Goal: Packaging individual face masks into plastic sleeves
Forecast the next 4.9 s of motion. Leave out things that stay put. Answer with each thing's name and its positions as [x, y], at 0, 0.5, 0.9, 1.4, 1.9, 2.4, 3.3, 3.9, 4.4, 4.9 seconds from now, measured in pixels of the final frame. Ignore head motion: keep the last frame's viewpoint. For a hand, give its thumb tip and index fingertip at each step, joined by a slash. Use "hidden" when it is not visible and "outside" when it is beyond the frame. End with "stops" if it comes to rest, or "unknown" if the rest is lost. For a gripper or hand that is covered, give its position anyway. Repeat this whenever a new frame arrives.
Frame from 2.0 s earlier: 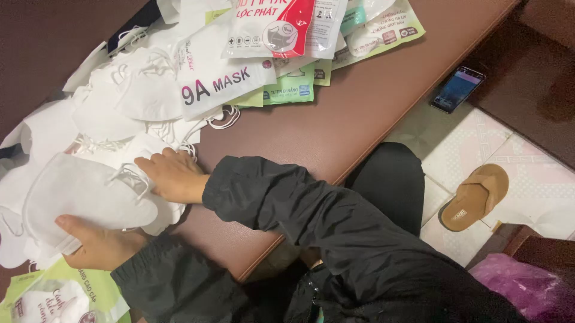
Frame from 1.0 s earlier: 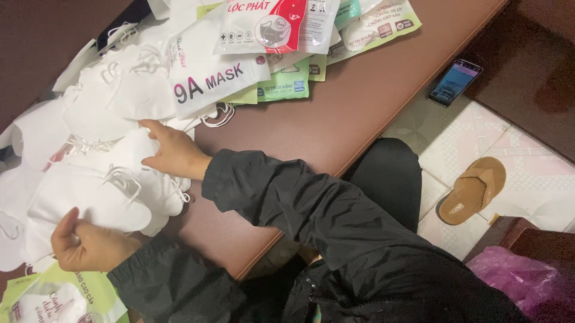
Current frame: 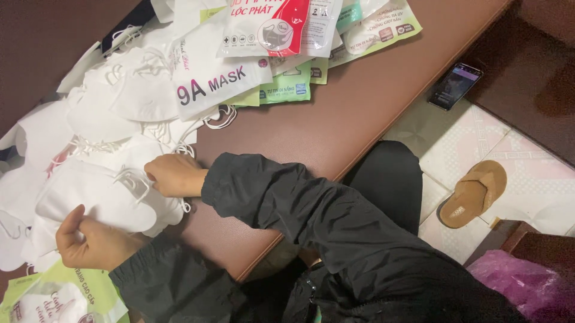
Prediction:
stack of white face masks: [92, 197] [91, 197] [94, 200] [101, 200] [141, 196] [85, 210] [99, 201] [92, 201] [88, 208] [102, 200]
white face mask: [148, 166] [163, 174] [168, 177] [147, 151] [138, 189] [79, 208] hidden hidden hidden hidden
white face mask: hidden hidden hidden hidden hidden [156, 171] [138, 133] [86, 196] [79, 203] hidden
white face mask: hidden hidden hidden hidden hidden hidden hidden [155, 170] [163, 169] [141, 142]
left hand: [90, 224]/[83, 209] [89, 226]/[80, 209] [88, 221]/[83, 208] [91, 215]/[83, 205] [113, 186]/[116, 186] [43, 228]/[48, 219] [71, 211]/[76, 210] [62, 216]/[69, 215] [54, 224]/[57, 222] [72, 210]/[75, 209]
right hand: [157, 185]/[160, 183] [174, 179]/[172, 153] [176, 160]/[175, 156] [142, 144]/[140, 115] [120, 163]/[121, 140] [160, 184]/[150, 152] [158, 111]/[162, 107] [143, 151]/[148, 142] [170, 160]/[167, 156] [163, 113]/[165, 110]

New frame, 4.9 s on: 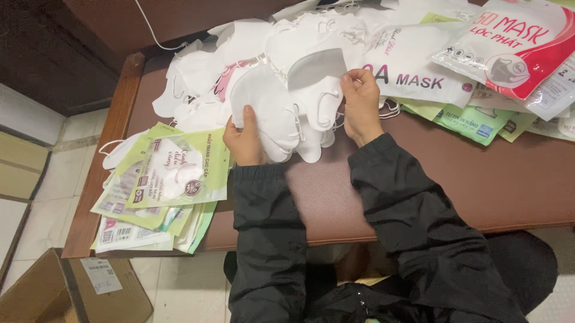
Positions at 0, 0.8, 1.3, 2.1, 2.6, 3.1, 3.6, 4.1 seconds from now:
stack of white face masks: [265, 111] [255, 113] [259, 113] [280, 116] [278, 110] [289, 114] [319, 121] [300, 114]
white face mask: [316, 88] [254, 108] hidden hidden hidden hidden hidden hidden
white face mask: hidden [306, 118] [326, 79] [280, 115] hidden hidden hidden hidden
white face mask: hidden hidden hidden [318, 110] [321, 74] [290, 104] hidden hidden
left hand: [247, 105]/[246, 105] [232, 108]/[227, 108] [237, 107]/[232, 109] [273, 107]/[265, 110] [268, 108]/[258, 107] [281, 99]/[268, 96] [325, 116]/[312, 107] [301, 111]/[286, 103]
right hand: [347, 77]/[350, 75] [306, 123]/[319, 97] [334, 87]/[339, 85] [313, 118]/[327, 92] [344, 76]/[347, 74] [309, 99]/[315, 95] [331, 103]/[354, 85] [328, 97]/[332, 87]

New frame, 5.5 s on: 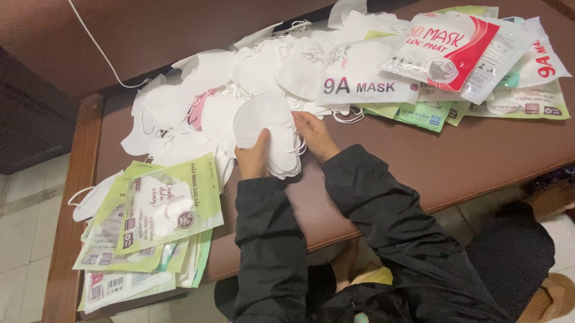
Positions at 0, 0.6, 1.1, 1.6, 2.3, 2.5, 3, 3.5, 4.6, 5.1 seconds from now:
stack of white face masks: [268, 133] [248, 129] [250, 127] [243, 135] [252, 129] [249, 128] [248, 128] [246, 127] [251, 130] [250, 129]
white face mask: hidden hidden [279, 118] [297, 82] [250, 124] hidden hidden hidden hidden hidden
white face mask: hidden hidden hidden hidden [277, 110] [277, 110] [277, 110] [277, 110] [281, 121] [295, 102]
left hand: [267, 129]/[246, 130] [244, 118]/[242, 122] [248, 117]/[229, 129] [245, 125]/[216, 138] [251, 107]/[230, 126] [246, 114]/[229, 125] [246, 121]/[230, 129] [242, 119]/[219, 129] [257, 111]/[230, 129] [240, 133]/[227, 119]
right hand: [294, 113]/[287, 112] [271, 128]/[276, 124] [288, 114]/[288, 113] [327, 90]/[326, 86] [274, 127]/[273, 120] [270, 130]/[273, 122] [271, 132]/[275, 125] [273, 132]/[278, 124] [292, 113]/[291, 102] [322, 90]/[325, 83]

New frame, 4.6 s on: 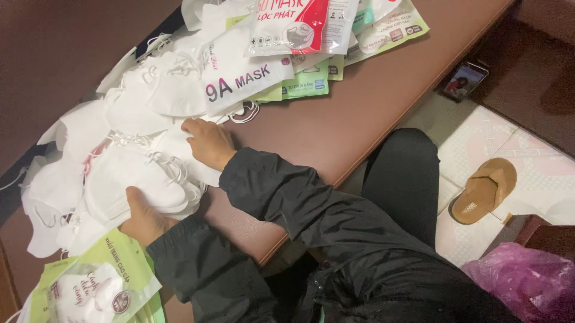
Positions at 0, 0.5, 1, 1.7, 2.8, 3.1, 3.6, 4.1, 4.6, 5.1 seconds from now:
stack of white face masks: [140, 183] [148, 178] [171, 174] [128, 188] [166, 176] [165, 177] [143, 181] [128, 189] stops
white face mask: [184, 151] [185, 128] [169, 164] [125, 185] hidden hidden hidden hidden hidden hidden
white face mask: hidden hidden hidden [183, 153] [164, 152] [166, 146] [140, 170] hidden hidden hidden
left hand: [129, 165]/[120, 191] [140, 187]/[114, 181] [145, 171]/[145, 172] [97, 207]/[96, 203] [131, 178]/[136, 178] [127, 179]/[134, 178] [113, 191]/[110, 189] [95, 211]/[91, 209] [93, 211]/[89, 209] [96, 206]/[92, 205]
right hand: [190, 138]/[183, 129] [205, 105]/[203, 97] [179, 135]/[176, 129] [181, 155]/[180, 126] [169, 116]/[170, 109] [178, 106]/[180, 104] [168, 128]/[164, 121] [184, 157]/[181, 133] [191, 135]/[186, 126] [187, 150]/[186, 123]

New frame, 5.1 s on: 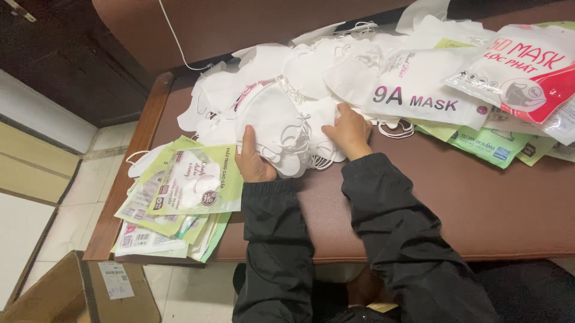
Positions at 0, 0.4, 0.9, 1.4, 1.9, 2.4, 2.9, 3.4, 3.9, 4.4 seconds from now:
stack of white face masks: [272, 127] [266, 128] [283, 137] [289, 137] [291, 134] [278, 128] [278, 127] [283, 133] [284, 128] [284, 126]
white face mask: [323, 124] [333, 99] [309, 107] [299, 113] [290, 116] [275, 115] hidden hidden hidden hidden
white face mask: hidden hidden hidden hidden hidden [327, 126] [333, 88] [312, 104] [282, 123] hidden
white face mask: hidden hidden hidden hidden hidden hidden hidden hidden [322, 123] [327, 96]
left hand: [248, 127]/[243, 123] [245, 126]/[240, 125] [266, 121]/[262, 120] [268, 118]/[264, 118] [278, 116]/[270, 117] [262, 121]/[252, 121] [264, 121]/[253, 122] [268, 117]/[263, 117] [277, 122]/[261, 124] [275, 124]/[264, 122]
right hand: [325, 128]/[339, 107] [348, 91]/[352, 93] [332, 94]/[332, 95] [325, 102]/[332, 99] [313, 106]/[320, 107] [335, 125]/[348, 106] [356, 89]/[359, 87] [328, 101]/[333, 99] [317, 133]/[327, 111] [348, 96]/[352, 92]

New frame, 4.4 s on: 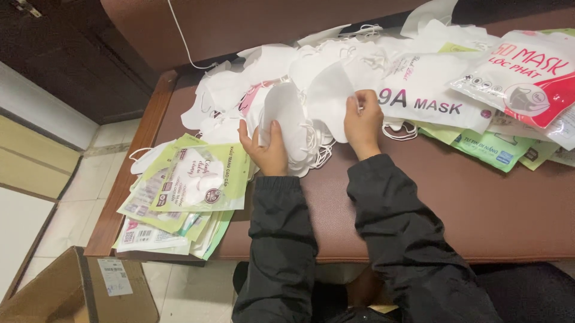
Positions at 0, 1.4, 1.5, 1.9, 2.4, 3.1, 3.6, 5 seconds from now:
stack of white face masks: [287, 127] [266, 125] [247, 128] [250, 129] [263, 125] [283, 125] [280, 127] [266, 123]
white face mask: [331, 99] [264, 120] hidden hidden hidden hidden hidden hidden
white face mask: hidden hidden hidden hidden [291, 93] [323, 97] [315, 75] [264, 120]
left hand: [278, 125]/[267, 123] [251, 125]/[247, 124] [234, 130]/[238, 125] [236, 133]/[243, 123] [247, 130]/[260, 115] [274, 135]/[273, 122] [265, 121]/[269, 138] [250, 127]/[253, 135]
right hand: [352, 99]/[356, 95] [307, 117]/[313, 116] [298, 131]/[309, 117] [280, 170]/[283, 137] [325, 118]/[308, 95] [329, 120]/[339, 103] [343, 90]/[345, 82] [321, 129]/[333, 94]

